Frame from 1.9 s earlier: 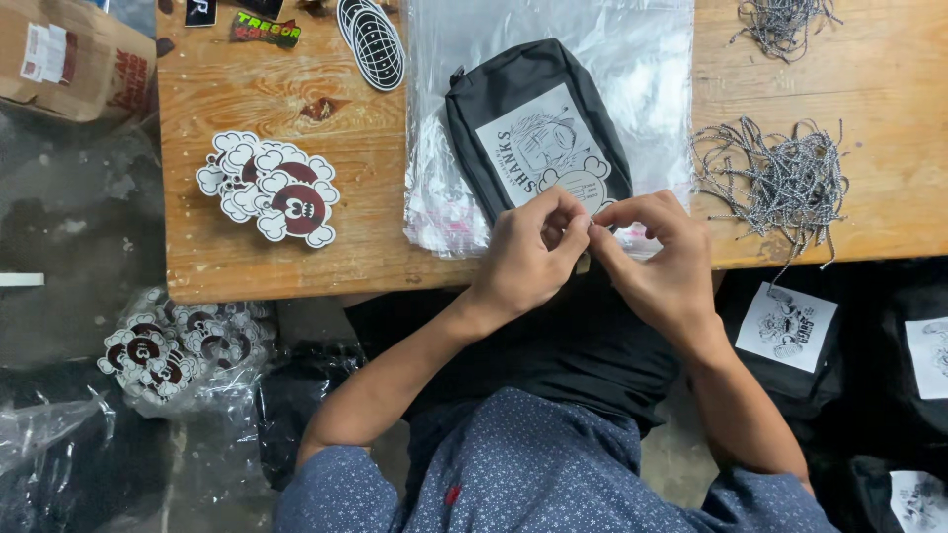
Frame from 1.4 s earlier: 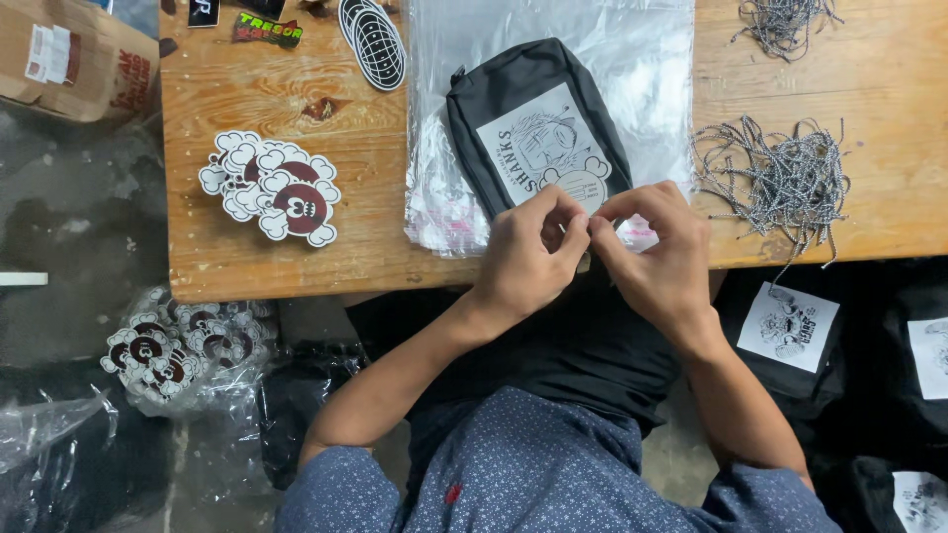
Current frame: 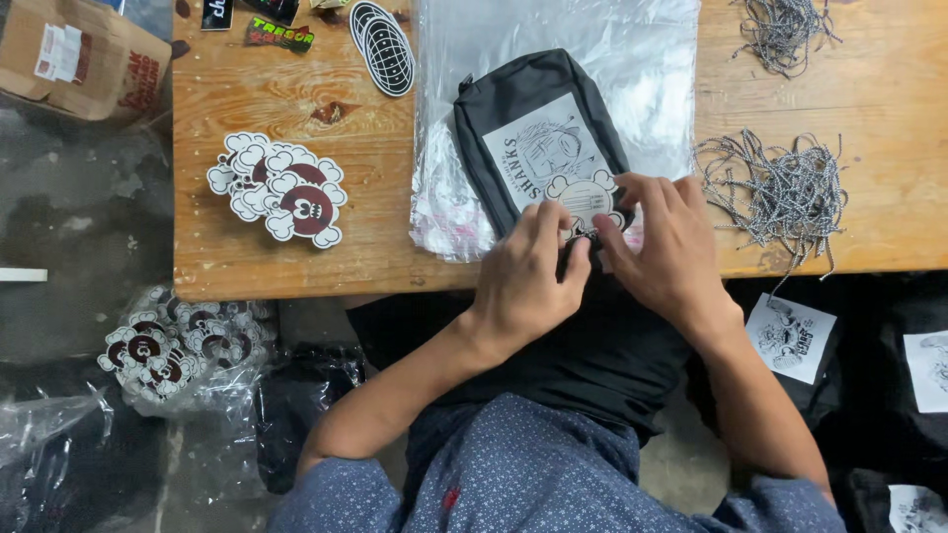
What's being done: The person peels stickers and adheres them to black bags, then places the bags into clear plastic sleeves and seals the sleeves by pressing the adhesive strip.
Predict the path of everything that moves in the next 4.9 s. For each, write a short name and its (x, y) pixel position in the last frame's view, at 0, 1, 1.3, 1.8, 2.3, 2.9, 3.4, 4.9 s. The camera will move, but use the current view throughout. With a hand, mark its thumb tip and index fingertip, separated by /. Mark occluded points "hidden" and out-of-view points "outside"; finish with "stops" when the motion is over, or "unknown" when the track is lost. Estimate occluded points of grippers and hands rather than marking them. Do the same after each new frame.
black pouch with Shanks print: (544, 151) (533, 156) (535, 149) (543, 158) (543, 160) (593, 136) (657, 146) (646, 189)
skull and crossbones tag: (584, 203) (543, 210) (548, 207) (537, 198) (537, 195) (581, 187) (654, 197) (637, 207)
clear plastic sleeve: hidden hidden hidden hidden hidden (444, 123) (444, 123) (561, 113)
left hand: (584, 245)/(570, 232) (575, 257)/(556, 263) (544, 233)/(540, 182) (519, 214)/(494, 150) (529, 206)/(490, 146) (562, 163)/(556, 144) (651, 206)/(590, 221) (581, 166)/(594, 168)
right hand: (604, 219)/(616, 182) (557, 205)/(554, 194) (561, 219)/(549, 168) (565, 196)/(625, 137) (562, 190)/(624, 134) (632, 180)/(688, 118) (673, 227)/(701, 180) (656, 216)/(692, 210)

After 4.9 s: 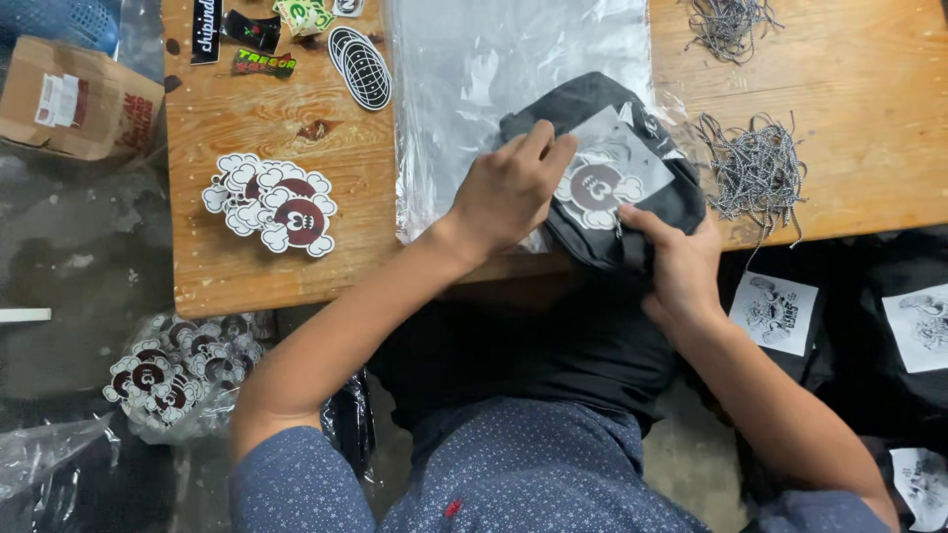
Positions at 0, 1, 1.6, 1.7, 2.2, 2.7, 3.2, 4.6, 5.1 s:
black pouch with Shanks print: (607, 175) (561, 40) (541, 32) (536, 40) stops
skull and crossbones tag: (595, 188) (556, 58) (537, 46) (529, 56) stops
clear plastic sleeve: (521, 111) (520, 102) (522, 97) stops
small black sticker: (252, 28) (252, 28) (252, 28) (252, 28) (252, 28) (252, 28) (252, 28) (327, 58) (579, 212)
left hand: (545, 159)/(556, 158) (542, 173)/(535, 145) (448, 184)/(427, 147) (442, 184)/(420, 148) (474, 159)/(452, 111) (502, 105)/(480, 46) (354, 62)/(360, 45) (281, 56)/(302, 78) (512, 209)/(514, 162)
right hand: (619, 199)/(653, 191) (580, 100)/(597, 105) (591, 111)/(600, 96) (569, 131)/(594, 102) (594, 149)/(595, 147) (537, 84)/(546, 27) (451, 42)/outside (348, 53)/(331, 57) (616, 221)/(597, 213)

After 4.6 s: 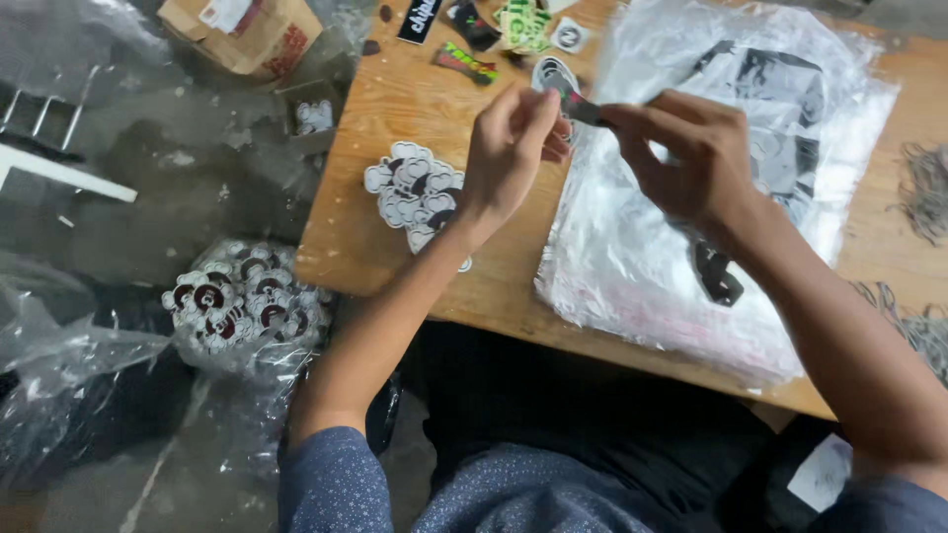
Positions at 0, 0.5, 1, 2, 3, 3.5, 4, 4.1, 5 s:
black pouch with Shanks print: (758, 141) (758, 141) (758, 141) (758, 141) (779, 207) (783, 216) (783, 216) (783, 216) (764, 221)
skull and crossbones tag: (770, 176) (770, 176) (770, 176) (770, 176) (776, 233) (760, 238) (760, 238) (760, 238) (743, 242)
clear plastic sleeve: (711, 200) (720, 193) (746, 196) (747, 191) (747, 232) (731, 235) (765, 227) (768, 221) (731, 202)
small black sticker: (578, 105) (765, 352) (750, 314) (816, 162) (811, 222) (805, 230) (805, 230) (805, 230) (792, 226)
left hand: (556, 97)/(554, 119) (664, 303)/(694, 263) (725, 261)/(715, 260) (669, 315)/(696, 258) (605, 336)/(607, 327) (586, 345)/(651, 320) (624, 309)/(644, 292) (629, 293)/(640, 282) (623, 215)/(595, 222)
right hand: (616, 116)/(601, 115) (804, 379)/(791, 365) (773, 350)/(770, 325) (688, 298)/(766, 243) (833, 409)/(832, 399) (769, 399)/(802, 364) (842, 385)/(809, 348) (853, 382)/(820, 351) (802, 284)/(837, 289)

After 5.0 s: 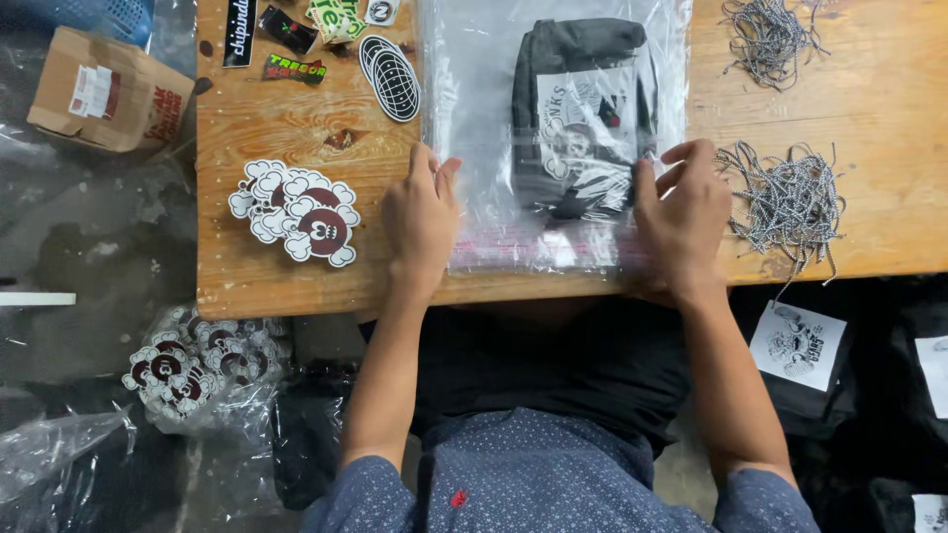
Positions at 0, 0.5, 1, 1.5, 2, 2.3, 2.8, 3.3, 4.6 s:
black pouch with Shanks print: (584, 118) (584, 117) (588, 109) (588, 109) (586, 93) (669, 63) (561, 231) (264, 413) (280, 461)
clear plastic sleeve: (551, 111) (554, 110) (557, 106) (557, 106) (555, 103) (677, 54) (570, 223) (244, 398) (260, 464)
left hand: (456, 158)/(437, 173) (517, 183)/(489, 151) (549, 231)/(538, 157) (540, 217)/(533, 158) (550, 181)/(545, 133) (534, 117)/(502, 38) (446, 250)/(442, 220) (217, 523)/(207, 517) (293, 487)/(257, 487)
right hand: (644, 166)/(671, 159) (645, 160)/(645, 160) (592, 202)/(601, 151) (589, 204)/(602, 151) (581, 201)/(571, 137) (698, 115)/(736, 69) (667, 251)/(638, 216) (303, 333)/(301, 330) (274, 444)/(241, 428)

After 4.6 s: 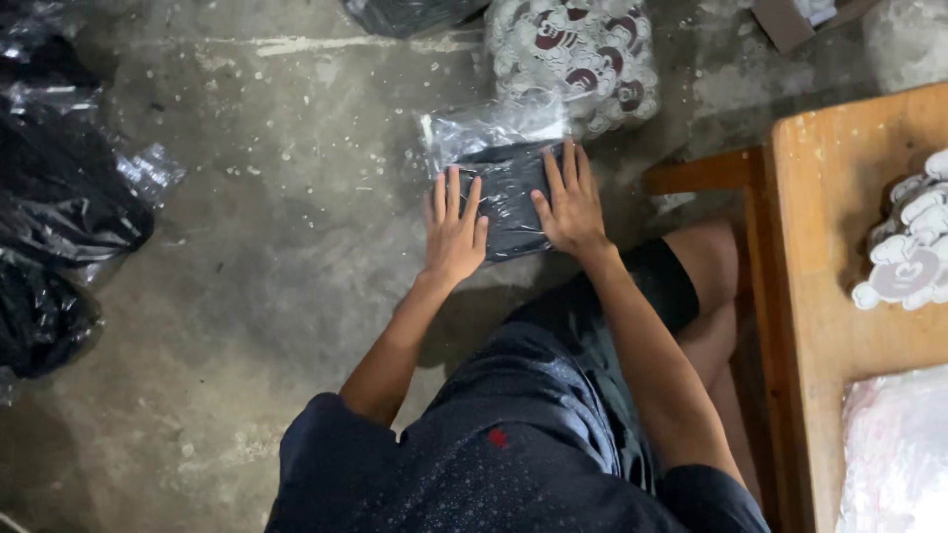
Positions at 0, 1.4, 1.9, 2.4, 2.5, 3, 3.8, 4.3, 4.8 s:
left hand: (484, 218)/(478, 179) outside outside outside outside outside outside/(941, 510) outside outside
right hand: (535, 194)/(547, 151) outside outside outside outside outside outside outside outside

